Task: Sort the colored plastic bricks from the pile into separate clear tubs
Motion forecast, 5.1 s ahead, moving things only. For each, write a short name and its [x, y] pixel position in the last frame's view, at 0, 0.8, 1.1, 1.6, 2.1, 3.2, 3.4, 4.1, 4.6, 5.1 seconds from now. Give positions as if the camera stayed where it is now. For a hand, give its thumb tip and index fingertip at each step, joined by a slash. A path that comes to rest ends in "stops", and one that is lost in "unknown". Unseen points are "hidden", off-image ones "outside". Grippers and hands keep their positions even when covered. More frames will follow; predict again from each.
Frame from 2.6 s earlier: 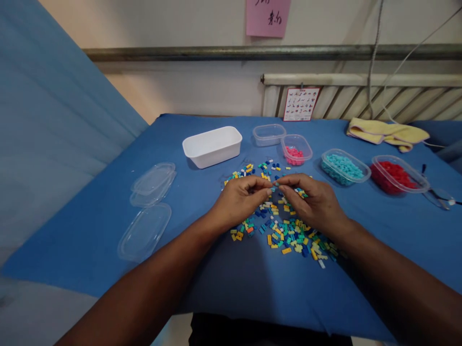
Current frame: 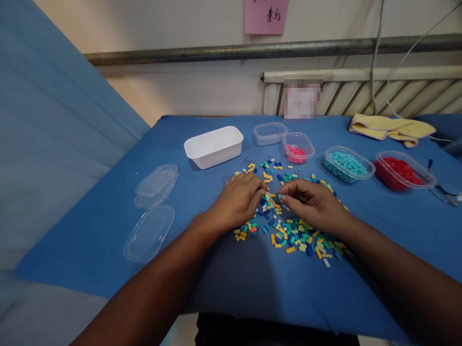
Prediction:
left hand: [265, 192]/[265, 195] [278, 195]/[284, 196] [278, 194]/[282, 196] [259, 175]/[259, 175] [244, 166]/[245, 167] [242, 191]/[246, 190] [244, 190]/[248, 191] [247, 192]/[250, 192] [250, 201]/[253, 196] [250, 202]/[256, 199]
right hand: [281, 198]/[279, 198] [278, 194]/[280, 194] [277, 195]/[277, 194] [352, 153]/[348, 148] [354, 155]/[348, 150] [272, 234]/[260, 212] [272, 226]/[261, 207] [275, 221]/[272, 213] [276, 223]/[272, 216] [276, 221]/[274, 217]

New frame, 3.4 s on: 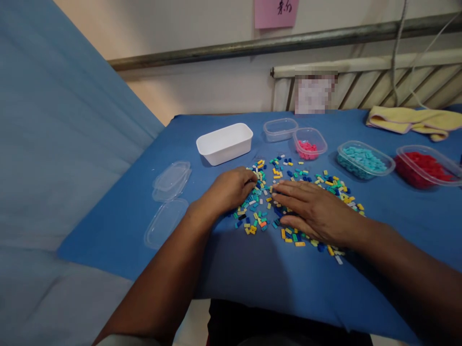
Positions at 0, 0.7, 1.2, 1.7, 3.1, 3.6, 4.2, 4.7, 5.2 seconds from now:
left hand: [253, 184]/[258, 185] [256, 186]/[259, 187] [259, 194]/[263, 190] [259, 196]/[265, 193] [258, 193]/[260, 192] [262, 194]/[263, 190] [266, 195]/[262, 196] [264, 193]/[261, 197] [265, 189]/[263, 194]
right hand: [281, 220]/[270, 200] [285, 214]/[282, 207] [285, 217]/[281, 209] [286, 215]/[283, 211] [284, 216]/[281, 214] [284, 217]/[280, 213] [281, 216]/[278, 213] [284, 210]/[277, 207] [275, 199]/[269, 199]

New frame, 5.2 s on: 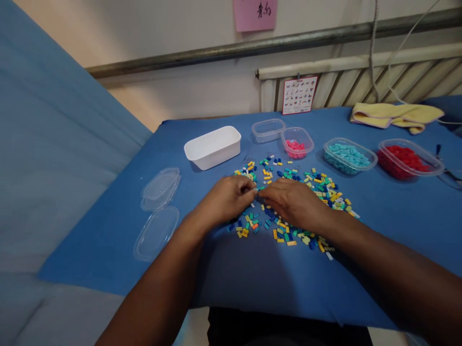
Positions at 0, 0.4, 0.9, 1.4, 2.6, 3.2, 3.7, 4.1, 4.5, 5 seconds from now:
small turquoise brick: [258, 190] [264, 189] [272, 185] [274, 185] [275, 188] hidden hidden hidden hidden hidden
left hand: [256, 192]/[254, 197] [268, 191]/[263, 195] [273, 188]/[275, 189] [272, 189]/[279, 186] [274, 191]/[278, 190] [277, 199]/[289, 194] [273, 194]/[282, 190] [270, 193]/[279, 187] [235, 172]/[236, 172] [235, 201]/[236, 208]
right hand: [267, 201]/[261, 202] [268, 192]/[262, 187] [267, 190]/[265, 185] [273, 186]/[270, 179] [273, 195]/[269, 186] [275, 196]/[273, 190] [369, 144]/[360, 138] [366, 147]/[357, 142] [364, 150]/[359, 145] [317, 178]/[310, 176]

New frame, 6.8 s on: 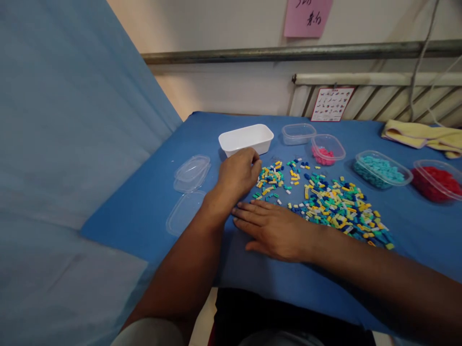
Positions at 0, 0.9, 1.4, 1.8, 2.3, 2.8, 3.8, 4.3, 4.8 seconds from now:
small turquoise brick: hidden hidden hidden hidden hidden hidden [326, 193] [398, 156] hidden
pile of mixed colored bricks: [323, 203] [329, 195] [328, 195] [335, 198] stops
left hand: [258, 161]/[258, 162] [268, 170]/[268, 171] [281, 186]/[289, 184] [280, 185]/[283, 186] [290, 186]/[287, 192] [290, 186]/[283, 192] [325, 197]/[325, 198] [271, 161]/[272, 160] [278, 165]/[277, 165]
right hand: [244, 248]/[233, 223] [291, 233]/[278, 209] [303, 229]/[288, 213] [343, 187]/[330, 189] [340, 185]/[332, 193] [336, 187]/[331, 195] [332, 202]/[329, 198] [395, 161]/[399, 153] [393, 161]/[393, 154]

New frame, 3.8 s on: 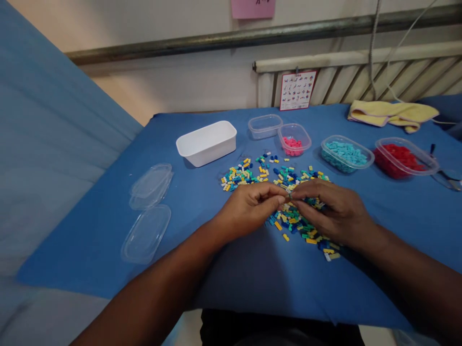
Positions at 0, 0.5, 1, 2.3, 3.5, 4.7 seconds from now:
small turquoise brick: [289, 195] [358, 144] hidden hidden hidden hidden
left hand: [287, 200]/[290, 200] [234, 166]/[237, 164] [241, 170]/[243, 169] [232, 191]/[236, 194] [240, 174]/[247, 170] [224, 173]/[229, 175]
right hand: [296, 204]/[292, 201] [355, 149]/[359, 141] [355, 149]/[355, 141] [323, 175]/[316, 171] [301, 216]/[298, 212] [301, 218]/[306, 226]

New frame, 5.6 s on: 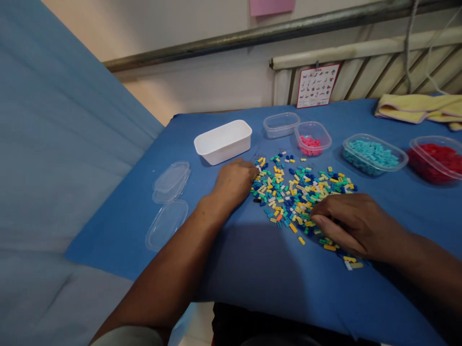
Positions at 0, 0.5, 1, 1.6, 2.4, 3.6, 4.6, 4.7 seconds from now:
small turquoise brick: hidden hidden hidden [311, 209] [306, 195] [308, 194] hidden hidden
right hand: [316, 220]/[320, 227] [316, 221]/[317, 223] [314, 221]/[315, 220] [312, 218]/[309, 213] [311, 203]/[307, 197] [308, 201]/[308, 194] [385, 150]/[388, 142] [391, 147]/[393, 139]

